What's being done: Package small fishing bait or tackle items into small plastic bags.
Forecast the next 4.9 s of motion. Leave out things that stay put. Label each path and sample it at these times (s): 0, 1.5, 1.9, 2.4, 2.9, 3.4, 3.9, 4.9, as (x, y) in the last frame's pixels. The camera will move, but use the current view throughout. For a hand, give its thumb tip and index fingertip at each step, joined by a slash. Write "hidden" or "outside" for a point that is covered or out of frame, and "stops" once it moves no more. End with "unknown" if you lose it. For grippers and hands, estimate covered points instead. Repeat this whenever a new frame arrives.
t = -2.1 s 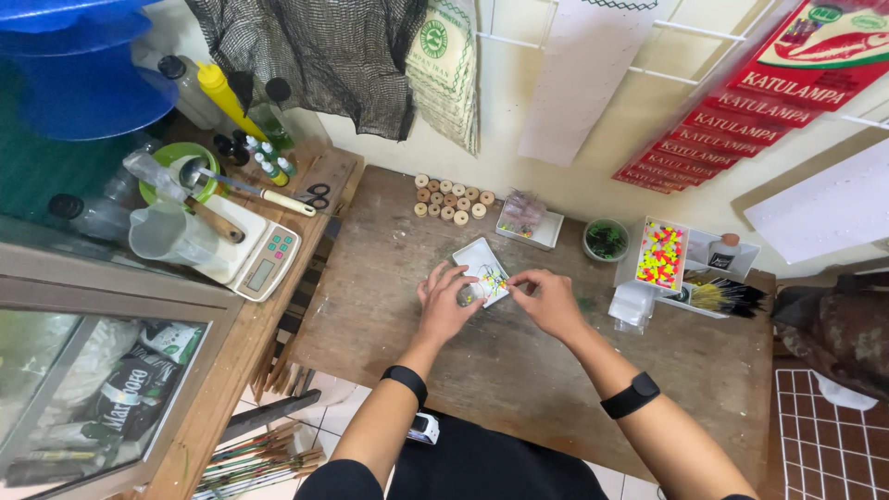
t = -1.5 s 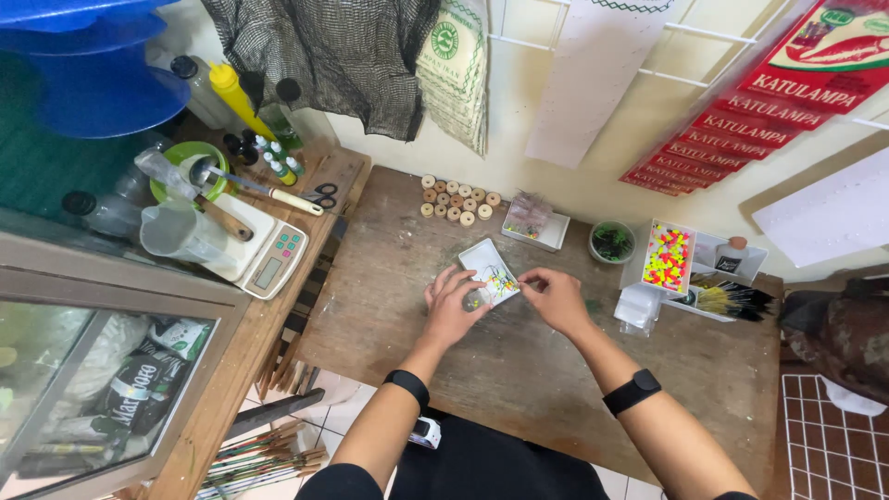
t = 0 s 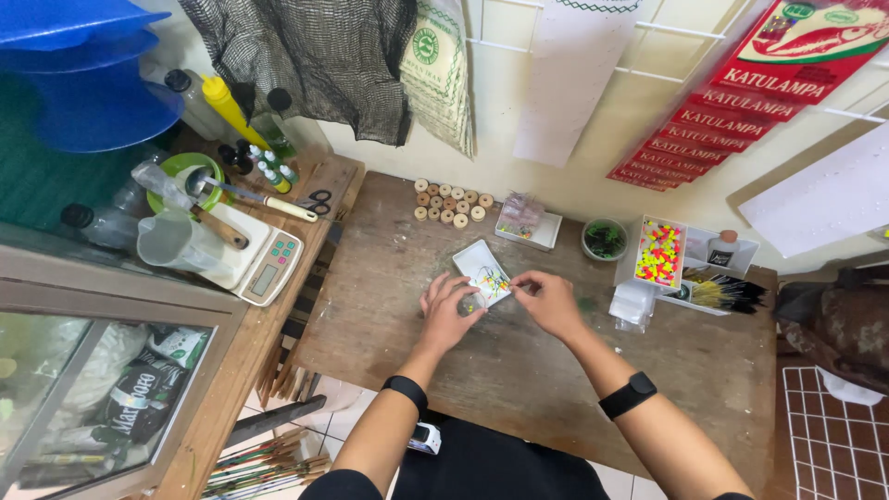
small clear plastic bag: (471, 301) (467, 304) (467, 302) (468, 304) (475, 306) (480, 297) (481, 298) (491, 302)
left hand: (483, 315)/(477, 294) (481, 314)/(474, 292) (480, 312)/(475, 291) (481, 314)/(475, 292) (486, 318)/(481, 295) (486, 311)/(478, 289) (488, 308)/(481, 286) (488, 296)/(485, 291)
right hand: (513, 290)/(515, 283) (503, 296)/(503, 291) (505, 297)/(506, 294) (510, 297)/(509, 291) (494, 303)/(494, 295) (499, 297)/(493, 284) (494, 311)/(492, 299) (501, 296)/(503, 290)

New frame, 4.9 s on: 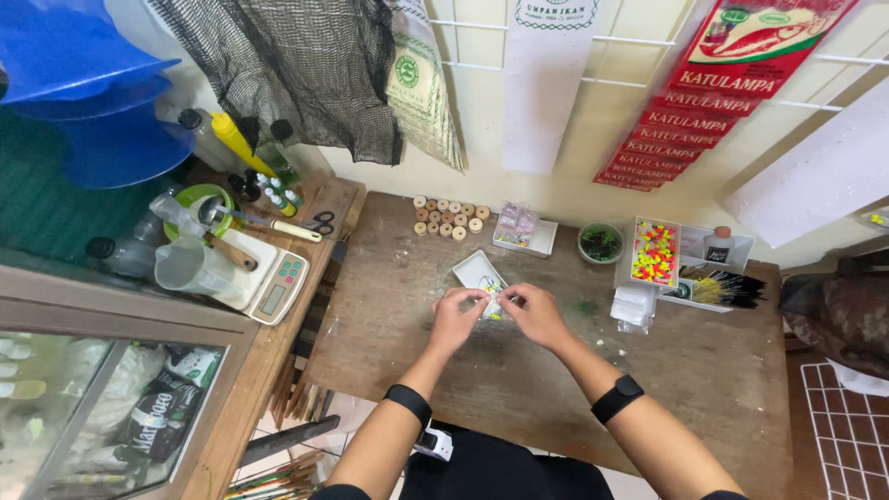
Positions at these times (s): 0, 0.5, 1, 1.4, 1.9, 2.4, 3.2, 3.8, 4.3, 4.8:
small clear plastic bag: (492, 308) (500, 309) (506, 308) (512, 289) (508, 226) stops
left hand: (488, 302)/(485, 298) (499, 302)/(498, 301) (505, 302)/(502, 299) (493, 287)/(493, 268) (483, 249)/(490, 222) (486, 254)/(495, 221) (555, 274)/(559, 244) (667, 274)/(669, 243) (679, 261)/(682, 230) (678, 265)/(685, 234)
right hand: (501, 302)/(502, 296) (508, 300)/(511, 298) (516, 306)/(521, 301) (521, 282)/(525, 281) (516, 222)/(518, 220) (510, 225)/(514, 225) (578, 275)/(599, 254) (684, 263)/(696, 245) (684, 252)/(698, 223) (689, 256)/(687, 256)

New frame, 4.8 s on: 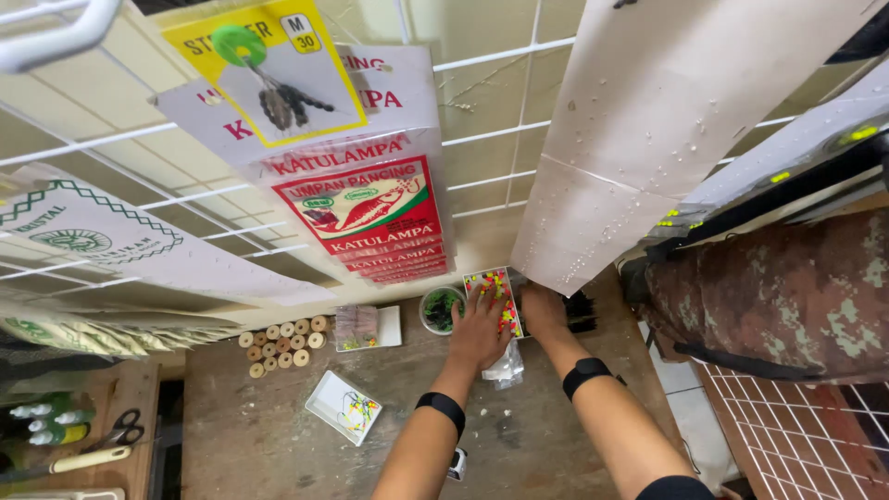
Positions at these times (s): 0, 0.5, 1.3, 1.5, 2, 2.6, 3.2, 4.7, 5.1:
small clear plastic bag: hidden hidden (446, 360) (414, 395) (337, 449) (294, 469) (304, 462) (315, 467) (298, 465)
left hand: (509, 330)/(504, 294) (506, 329)/(501, 293) (451, 377)/(442, 350) (428, 412)/(411, 379) (340, 457)/(335, 448) (295, 476)/(296, 467) (305, 485)/(294, 463) (321, 486)/(313, 463) (311, 476)/(301, 452)
right hand: (526, 297)/(526, 295) (522, 288)/(522, 282) (456, 358)/(458, 350) (428, 382)/(433, 374) (357, 443)/(360, 425) (316, 467)/(321, 448) (325, 455)/(330, 447) (337, 459)/(346, 451) (355, 438)/(356, 424)

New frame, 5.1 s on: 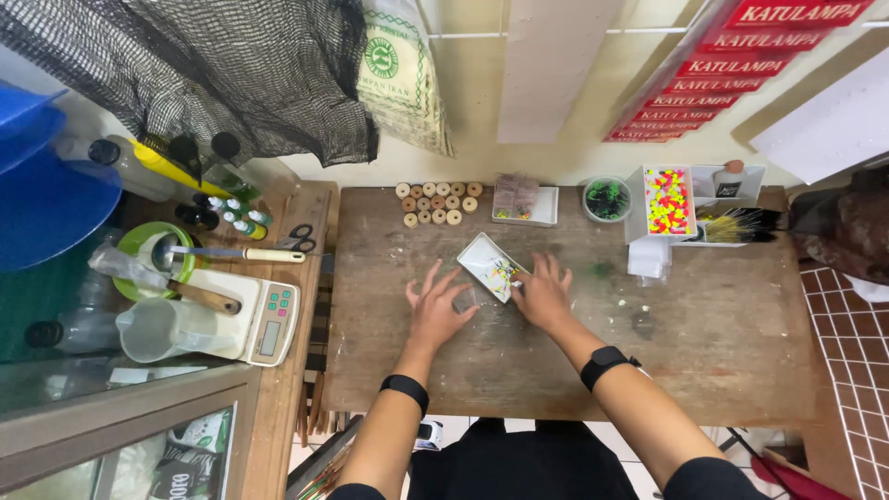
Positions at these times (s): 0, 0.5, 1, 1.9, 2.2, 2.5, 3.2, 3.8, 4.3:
small wire rig with neon beads: hidden hidden (496, 267) (499, 278) stops
left hand: (476, 311)/(470, 289) (470, 304)/(463, 283) (477, 304)/(468, 283) (490, 306)/(476, 283) (495, 304)/(481, 283) (494, 302)/(478, 282) (493, 313)/(484, 289) stops
right hand: (513, 293)/(513, 282) (486, 278)/(490, 275) (494, 266)/(500, 263) (504, 271)/(504, 267) (498, 280)/(497, 271) (501, 287)/(497, 277) (506, 287)/(504, 281) (496, 297)/(493, 292) (509, 288)/(509, 279)

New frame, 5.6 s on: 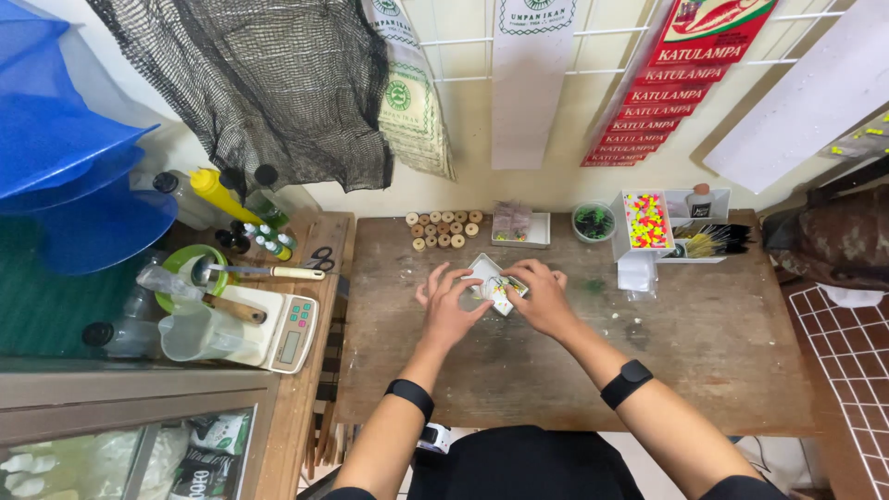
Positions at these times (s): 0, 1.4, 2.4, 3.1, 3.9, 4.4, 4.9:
small clear plastic bag: (476, 294) (512, 286) (489, 287) (457, 284) (458, 288) (466, 288) (472, 293)
small wire rig with neon beads: (500, 283) (521, 278) hidden hidden hidden hidden hidden
left hand: (492, 306)/(480, 285) (533, 290)/(519, 273) (507, 291)/(494, 274) (472, 292)/(462, 276) (471, 295)/(463, 279) (480, 294)/(470, 279) (487, 298)/(475, 283)
right hand: (507, 291)/(503, 277) (543, 284)/(532, 278) (520, 295)/(504, 281) (506, 284)/(505, 274) (499, 286)/(500, 285) (500, 274)/(503, 268) (504, 277)/(504, 271)

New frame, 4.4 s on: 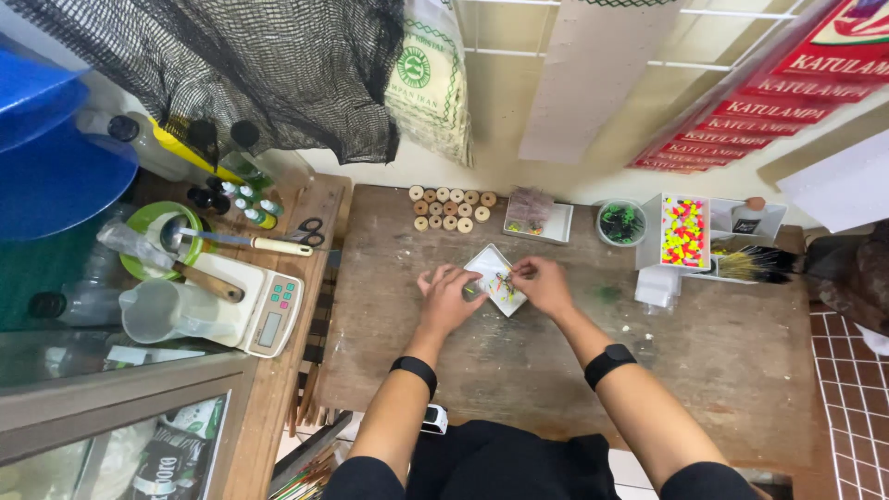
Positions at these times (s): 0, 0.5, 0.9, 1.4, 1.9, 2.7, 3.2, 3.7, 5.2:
small clear plastic bag: (472, 289) (479, 299) (499, 304) (505, 307) (509, 309) (511, 310) (514, 313) (514, 310) (480, 297)
small wire rig with neon beads: (507, 279) (508, 286) (512, 296) (525, 295) (522, 298) (521, 301) (521, 302) (522, 300) hidden
left hand: (487, 299)/(478, 280) (495, 306)/(484, 288) (513, 314)/(504, 294) (520, 318)/(510, 295) (523, 321)/(514, 298) (525, 322)/(519, 301) (532, 324)/(525, 303) (532, 321)/(524, 301) (495, 308)/(486, 288)
right hand: (512, 277)/(515, 269) (516, 284)/(517, 276) (517, 301)/(512, 295) (535, 301)/(534, 291) (529, 303)/(530, 299) (524, 309)/(527, 302) (528, 307)/(531, 300) (529, 302)/(530, 297) (522, 295)/(520, 288)

